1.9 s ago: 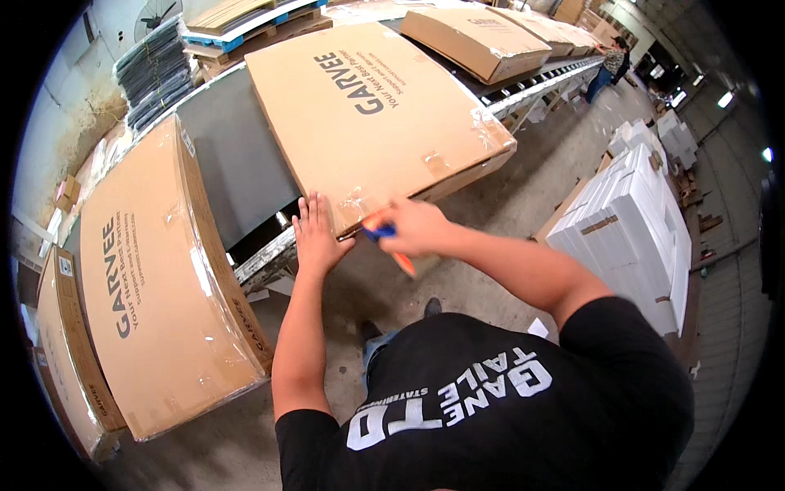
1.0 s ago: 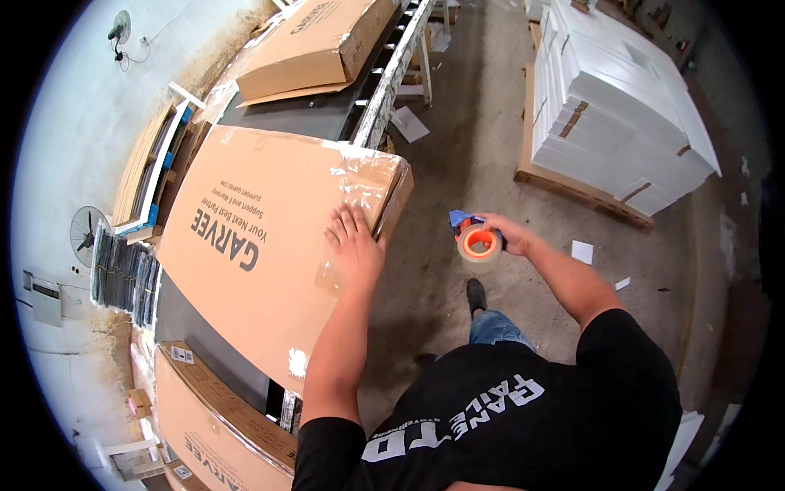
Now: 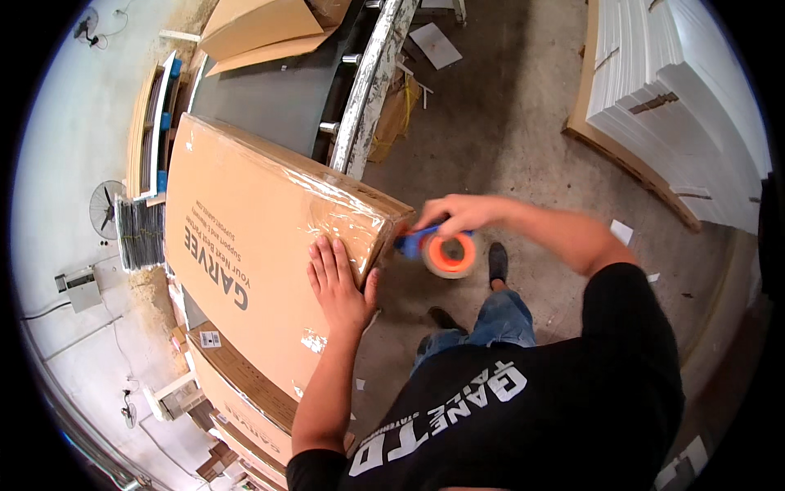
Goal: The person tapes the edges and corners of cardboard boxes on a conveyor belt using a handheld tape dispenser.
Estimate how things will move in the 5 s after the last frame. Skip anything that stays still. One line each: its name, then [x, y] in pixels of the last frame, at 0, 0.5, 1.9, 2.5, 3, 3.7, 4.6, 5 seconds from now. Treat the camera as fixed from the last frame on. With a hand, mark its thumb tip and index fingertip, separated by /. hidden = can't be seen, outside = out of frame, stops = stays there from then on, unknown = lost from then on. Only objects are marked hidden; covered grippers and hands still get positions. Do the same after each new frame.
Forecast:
blue and orange tape dispenser: [442, 249] [459, 157] [381, 266] [360, 379] [421, 336] [393, 351] [584, 274] [580, 212]
Garvee cardboard box: [276, 245] [265, 257] [262, 239] [265, 239] [265, 239] [259, 209] [248, 174] [252, 195]
left hand: [372, 273]/[334, 243] [377, 278]/[339, 240] [301, 312]/[305, 287] [309, 372]/[320, 359] [312, 376]/[318, 367] [374, 311]/[369, 282] [344, 64]/[333, 69] [350, 73]/[337, 75]
right hand: [449, 251]/[426, 246] [455, 146]/[431, 141] [384, 262]/[374, 235] [361, 373]/[356, 356] [416, 340]/[416, 312] [397, 360]/[383, 345] [588, 277]/[598, 267] [585, 209]/[594, 193]

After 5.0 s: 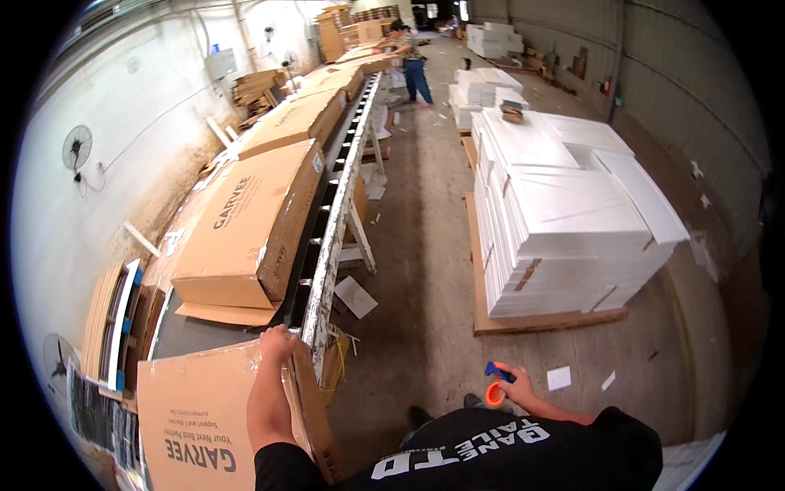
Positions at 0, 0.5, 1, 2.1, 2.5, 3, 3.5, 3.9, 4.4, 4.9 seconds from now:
blue and orange tape dispenser: [497, 388] [483, 354] [443, 317] [300, 140] [295, 148] [298, 146] [344, 150] [340, 155] [372, 144] [351, 143]
Garvee cardboard box: [221, 423] [234, 460] [179, 374] stops
Garvee cardboard box: [249, 218] [249, 218] [249, 218] [256, 232] [261, 221] [266, 226] [291, 227] [291, 249] [286, 214] [290, 210]
left hand: [297, 337]/[287, 337] [389, 447]/[371, 451] [321, 341]/[313, 341] [218, 241]/[206, 246] [200, 234]/[191, 244] [195, 234]/[190, 243] [215, 231]/[209, 237] [283, 211]/[279, 212] [348, 208]/[329, 188] [345, 209]/[332, 187]
right hand: [499, 384]/[502, 369] [487, 352]/[482, 338] [449, 312]/[441, 303] [305, 133]/[299, 135] [297, 139]/[292, 143] [300, 138]/[297, 142] [347, 142]/[343, 143] [345, 144]/[344, 148] [377, 135]/[370, 139] [349, 145]/[344, 142]

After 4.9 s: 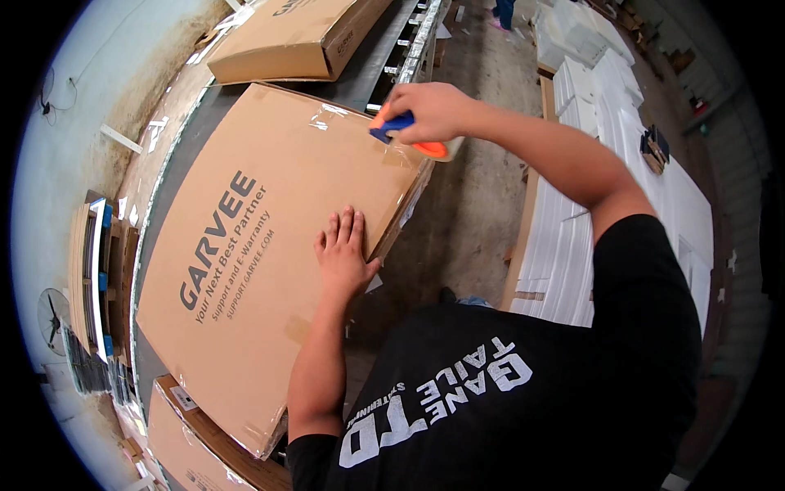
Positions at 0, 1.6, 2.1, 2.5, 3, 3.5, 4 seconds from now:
blue and orange tape dispenser: [415, 136] [375, 337] [280, 438] [295, 441] [320, 437] [348, 458] [309, 457]
Garvee cardboard box: [276, 252] [247, 314] [250, 283] [256, 265] [243, 313] [238, 345] [238, 345]
left hand: [375, 261]/[357, 213] [313, 375]/[268, 356] [235, 401]/[237, 379] [244, 383]/[244, 361] [272, 443]/[268, 435] [319, 460]/[345, 444] [301, 449]/[310, 447]
right hand: [410, 145]/[398, 124] [365, 339]/[357, 321] [262, 443]/[253, 415] [279, 443]/[278, 422] [333, 444]/[318, 434] [379, 451]/[352, 471] [343, 456]/[317, 469]

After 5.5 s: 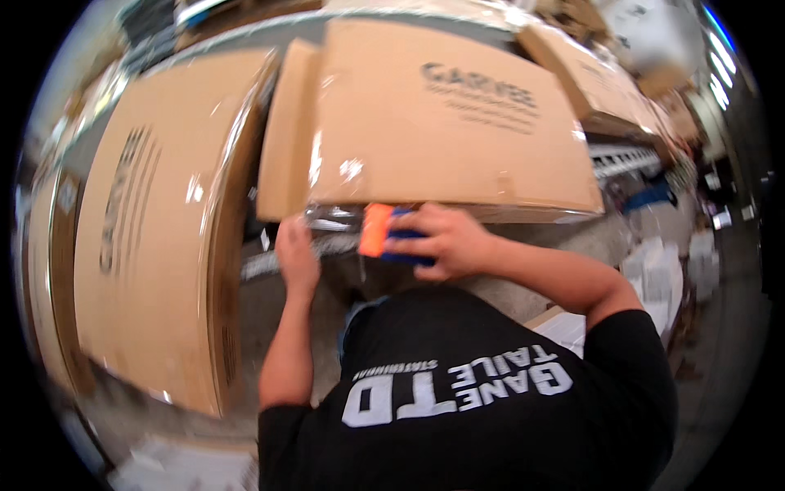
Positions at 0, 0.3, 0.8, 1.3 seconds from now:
blue and orange tape dispenser: [392, 234] [354, 224] [368, 212] [479, 209]
Garvee cardboard box: [442, 123] [419, 124] [423, 125] [480, 143]
left hand: [300, 223]/[306, 230] [284, 217]/[283, 220] [291, 203]/[290, 209] [306, 185]/[268, 191]
right hand: [415, 269]/[387, 249] [385, 253]/[353, 234] [402, 244]/[377, 225] [469, 243]/[463, 233]

